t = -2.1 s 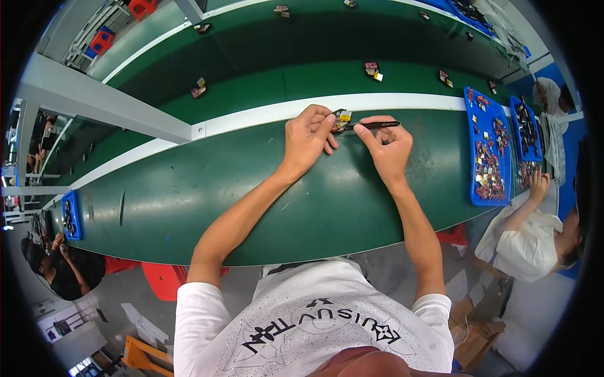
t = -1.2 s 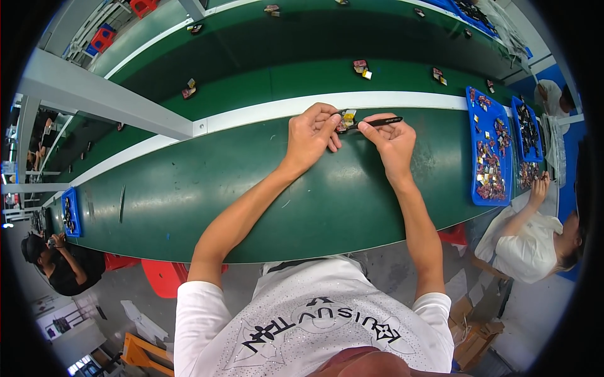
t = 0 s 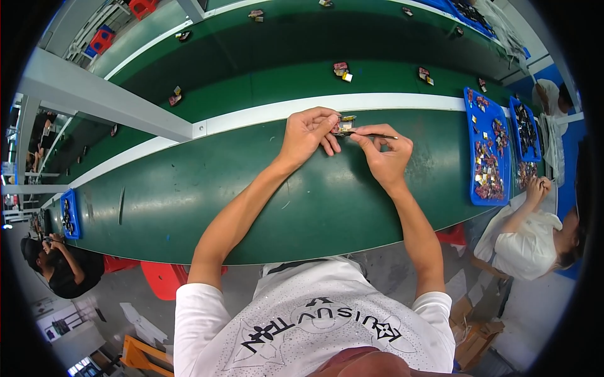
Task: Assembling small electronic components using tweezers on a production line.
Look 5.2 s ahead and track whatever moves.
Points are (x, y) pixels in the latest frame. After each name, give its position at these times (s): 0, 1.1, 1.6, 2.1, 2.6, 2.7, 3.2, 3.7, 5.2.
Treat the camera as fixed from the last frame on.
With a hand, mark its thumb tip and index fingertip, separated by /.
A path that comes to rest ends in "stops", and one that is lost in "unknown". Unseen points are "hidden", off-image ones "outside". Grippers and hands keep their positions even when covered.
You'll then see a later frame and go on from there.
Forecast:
black tweezers: (368, 135) (376, 131) (374, 135) (374, 139) (377, 140) (376, 139) (386, 124) (377, 125) (370, 126)
small electronic module with battery: (343, 125) (357, 122) (358, 122) (366, 121) (377, 121) (376, 122) (267, 70) (240, 75) (240, 75)
small electronic module with battery: (342, 71) (342, 71) (342, 71) (342, 71) (342, 71) (342, 71) (342, 71) (317, 71) (355, 119)
left hand: (335, 117)/(340, 118) (341, 115)/(346, 116) (342, 116)/(347, 117) (349, 124)/(352, 116) (349, 120)/(351, 114) (349, 121)/(350, 115) (247, 75)/(245, 73) (285, 72)/(286, 67) (336, 120)/(333, 116)
right hand: (355, 133)/(359, 130) (363, 131)/(368, 127) (360, 134)/(365, 130) (362, 135)/(365, 133) (365, 133)/(365, 133) (364, 133)/(365, 133) (373, 123)/(378, 117) (366, 125)/(372, 118) (358, 127)/(364, 124)

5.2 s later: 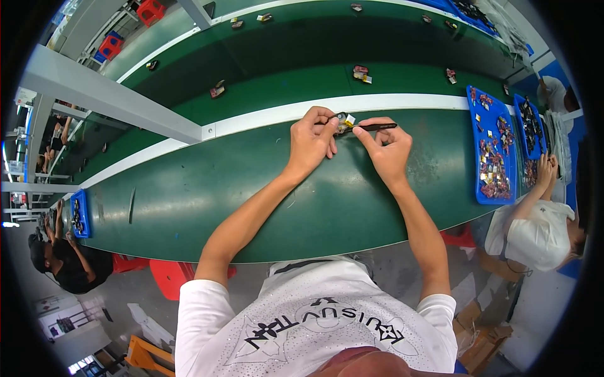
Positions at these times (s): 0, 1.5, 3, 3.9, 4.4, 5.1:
black tweezers: (370, 127) (371, 129) (361, 138) (365, 125) (361, 126) (358, 131)
small electronic module with battery: (343, 123) (330, 130) (322, 131) (223, 86) (153, 118) (153, 118)
small electronic module with battery: (361, 74) (361, 74) (361, 74) (361, 74) (280, 83) (317, 115)
left hand: (336, 121)/(334, 118) (333, 122)/(337, 123) (332, 128)/(334, 121) (232, 79)/(228, 78) (282, 80)/(282, 74) (312, 109)/(315, 108)
right hand: (358, 128)/(364, 125) (355, 131)/(359, 128) (346, 138)/(351, 135) (354, 125)/(359, 120) (349, 127)/(354, 122) (343, 131)/(348, 127)

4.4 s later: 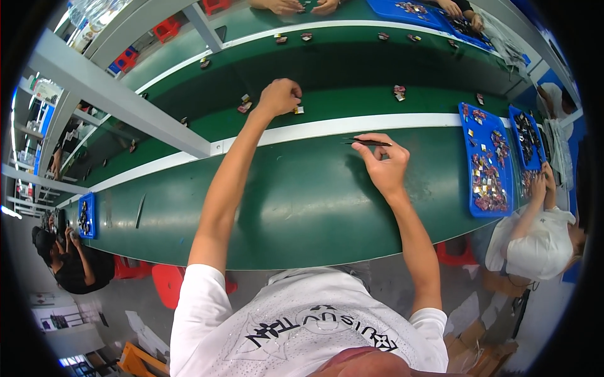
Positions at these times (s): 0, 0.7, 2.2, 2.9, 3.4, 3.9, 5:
black tweezers: (368, 142) (366, 146) (353, 157) (353, 158) (353, 161) (350, 166) (352, 159)
small electronic module with battery: (296, 104) (330, 132) (333, 143) (332, 144) (332, 146) stops
left hand: (296, 101)/(297, 95) (325, 127)/(327, 127) (328, 136)/(332, 139) (327, 137)/(332, 139) (328, 138)/(331, 141) stops
right hand: (358, 143)/(362, 139) (353, 146)/(357, 143) (345, 155)/(347, 153) (345, 156)/(347, 154) (344, 158)/(344, 157) (341, 163)/(339, 162) unknown

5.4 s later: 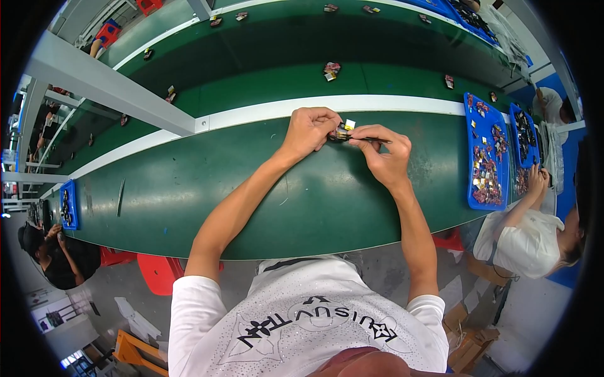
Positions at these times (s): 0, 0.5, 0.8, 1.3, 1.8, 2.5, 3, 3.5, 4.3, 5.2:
black tweezers: (366, 139) (361, 145) (366, 143) (376, 123) (395, 135) (384, 142) (380, 144) (367, 136) (371, 135) (412, 124)
small electronic module with battery: (343, 131) (340, 132) (341, 127) (346, 107) (346, 106) (367, 113) (373, 112) (348, 93) (361, 97) (383, 115)
left hand: (336, 122)/(340, 124) (334, 121)/(337, 124) (335, 115)/(335, 118) (336, 104)/(337, 97) (337, 104)/(337, 97) (359, 114)/(359, 104) (361, 113)/(365, 104) (340, 88)/(340, 84) (353, 93)/(356, 95) (376, 108)/(376, 102)
right hand: (354, 136)/(356, 134) (353, 141)/(353, 141) (354, 141)/(355, 141) (366, 123)/(368, 119) (378, 127)/(381, 127) (365, 127)/(368, 128) (368, 123)/(362, 131) (397, 111)/(370, 125) (371, 133)/(364, 126) (401, 123)/(404, 120)

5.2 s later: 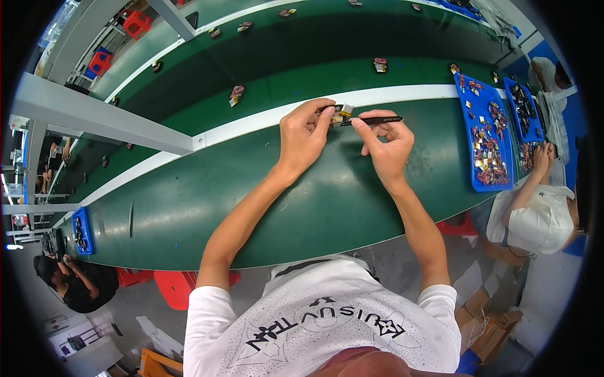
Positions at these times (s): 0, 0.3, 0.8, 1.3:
left hand: (330, 110)/(331, 103) (335, 111)/(335, 104) (340, 111)/(341, 105) (339, 107)/(344, 105)

